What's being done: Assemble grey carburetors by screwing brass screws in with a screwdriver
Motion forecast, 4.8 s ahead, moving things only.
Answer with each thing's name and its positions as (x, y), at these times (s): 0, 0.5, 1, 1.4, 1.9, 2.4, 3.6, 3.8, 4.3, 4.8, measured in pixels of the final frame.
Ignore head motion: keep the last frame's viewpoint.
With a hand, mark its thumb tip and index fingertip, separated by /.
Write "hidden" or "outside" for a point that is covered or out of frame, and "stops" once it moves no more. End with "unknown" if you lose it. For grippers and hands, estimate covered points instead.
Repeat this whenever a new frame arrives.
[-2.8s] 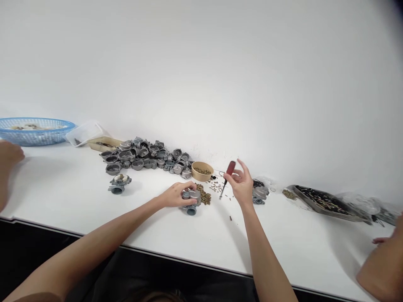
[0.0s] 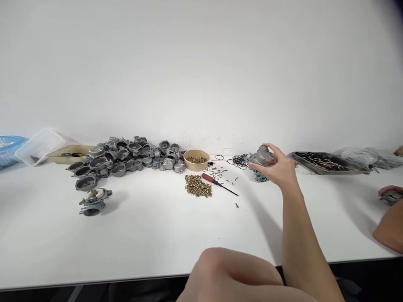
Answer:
grey carburetor with cover: (263, 158) (294, 157) (288, 180) (282, 188) (275, 186) stops
grey carburetor body with white float: (94, 201) (94, 201) (94, 201) (98, 202) (166, 211) (181, 215) stops
grey carburetor bowl cover: hidden hidden hidden hidden hidden (136, 164) (134, 159) (184, 168) (205, 176) (187, 199)
right hand: (250, 163)/(262, 147) (277, 158)/(299, 145) (274, 179)/(294, 169) (268, 186)/(282, 173) (261, 181)/(278, 172) (266, 173)/(284, 165) (198, 181)/(195, 167) (192, 198)/(197, 159) (196, 185)/(201, 161) (182, 215)/(177, 185)

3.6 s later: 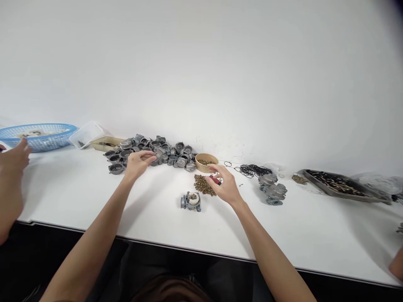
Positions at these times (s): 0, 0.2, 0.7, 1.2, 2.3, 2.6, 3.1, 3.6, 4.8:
grey carburetor bowl cover: (158, 154) (198, 165) (214, 174) (196, 190) (194, 199) stops
left hand: (156, 158)/(155, 156) (190, 173)/(189, 172) (196, 184)/(197, 177) (191, 205)/(189, 196) (191, 210)/(186, 186) stops
right hand: (207, 177)/(206, 166) (202, 187)/(208, 160) (205, 179)/(211, 162) (191, 202)/(190, 179) (220, 188)/(212, 185) (219, 189)/(210, 185) (220, 188)/(212, 186) (219, 188)/(214, 189) (219, 187)/(213, 190)

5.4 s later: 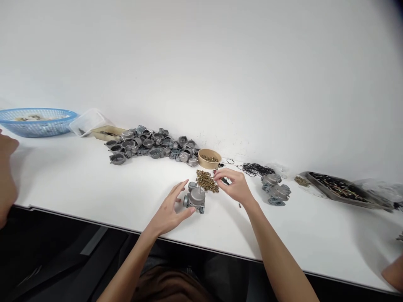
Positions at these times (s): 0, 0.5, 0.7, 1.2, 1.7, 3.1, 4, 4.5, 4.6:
red-handled screwdriver: (227, 183) (227, 183) (227, 183) (227, 183) (227, 183) (227, 183) (220, 177) (221, 177) (222, 173)
left hand: (191, 204)/(188, 181) (198, 208)/(193, 213) (193, 205)/(192, 204) (190, 200)/(187, 199) (191, 202)/(189, 204) (199, 207)/(193, 186) (202, 214)/(201, 190) stops
right hand: (217, 180)/(214, 182) (200, 210)/(197, 218) (204, 201)/(201, 207) (203, 181)/(207, 182) (201, 189)/(204, 185) (208, 202)/(206, 199) (223, 175)/(218, 168) (218, 175)/(213, 170) (221, 171)/(216, 165)

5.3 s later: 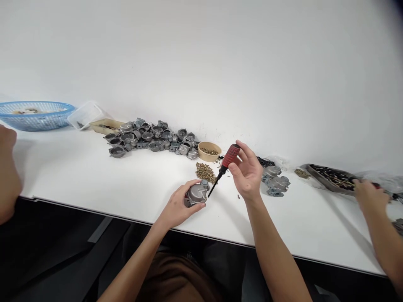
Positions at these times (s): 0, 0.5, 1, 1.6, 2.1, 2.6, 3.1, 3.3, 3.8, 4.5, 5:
red-handled screwdriver: (225, 167) (219, 168) (221, 168) (220, 172) (223, 172) (222, 172) (223, 174) (223, 175) (237, 165) (224, 169) (221, 169)
grey carburetor bowl cover: (197, 193) (197, 193) (198, 192) (198, 194) (198, 193) (198, 193) (198, 193) (199, 194) (200, 195) (205, 196) (205, 195)
right hand: (230, 163)/(237, 142) (223, 165)/(227, 145) (225, 165)/(228, 145) (215, 175)/(229, 153) (220, 173)/(230, 151) (225, 171)/(230, 153) (224, 174)/(229, 153) (221, 178)/(230, 154) (240, 162)/(255, 146) (224, 167)/(237, 151) (230, 169)/(235, 147)

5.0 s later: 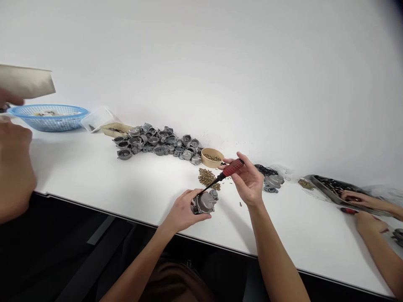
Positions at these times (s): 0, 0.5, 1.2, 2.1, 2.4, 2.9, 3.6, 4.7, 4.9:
red-handled screwdriver: (224, 174) (226, 176) (228, 178) (227, 174) (228, 174) (229, 176) (227, 175) (227, 175) (234, 172)
right hand: (232, 175)/(238, 154) (228, 174)/(237, 156) (227, 174)/(238, 156) (232, 172)/(237, 149) (234, 171)/(237, 154) (232, 170)/(236, 155) (232, 172)/(237, 151) (227, 173)/(234, 160) (237, 166)/(244, 157)

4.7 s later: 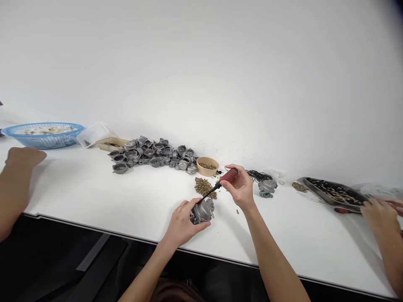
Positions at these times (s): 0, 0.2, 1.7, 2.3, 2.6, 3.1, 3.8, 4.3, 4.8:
red-handled screwdriver: (220, 183) (227, 180) (222, 187) (222, 195) stops
grey carburetor body with white float: (202, 212) (202, 213) (201, 213) (201, 213) (200, 211) (224, 175) (291, 203) (289, 203) (286, 203)
grey carburetor bowl cover: (204, 210) (204, 210) (203, 211) (203, 211) (203, 209) (226, 173) (293, 197) (291, 198) (288, 199)
left hand: (206, 222)/(202, 200) (205, 222)/(203, 201) (204, 223)/(203, 202) (204, 223)/(203, 203) (202, 218)/(201, 201) (216, 183)/(223, 163) (184, 172)/(184, 162) (183, 168)/(184, 164) (191, 169)/(190, 168)
right hand: (220, 181)/(226, 168) (229, 174)/(236, 165) (226, 191)/(223, 188) (216, 191)/(218, 191) (215, 183)/(215, 181) (222, 176)/(227, 164) (286, 186)/(295, 193) unknown

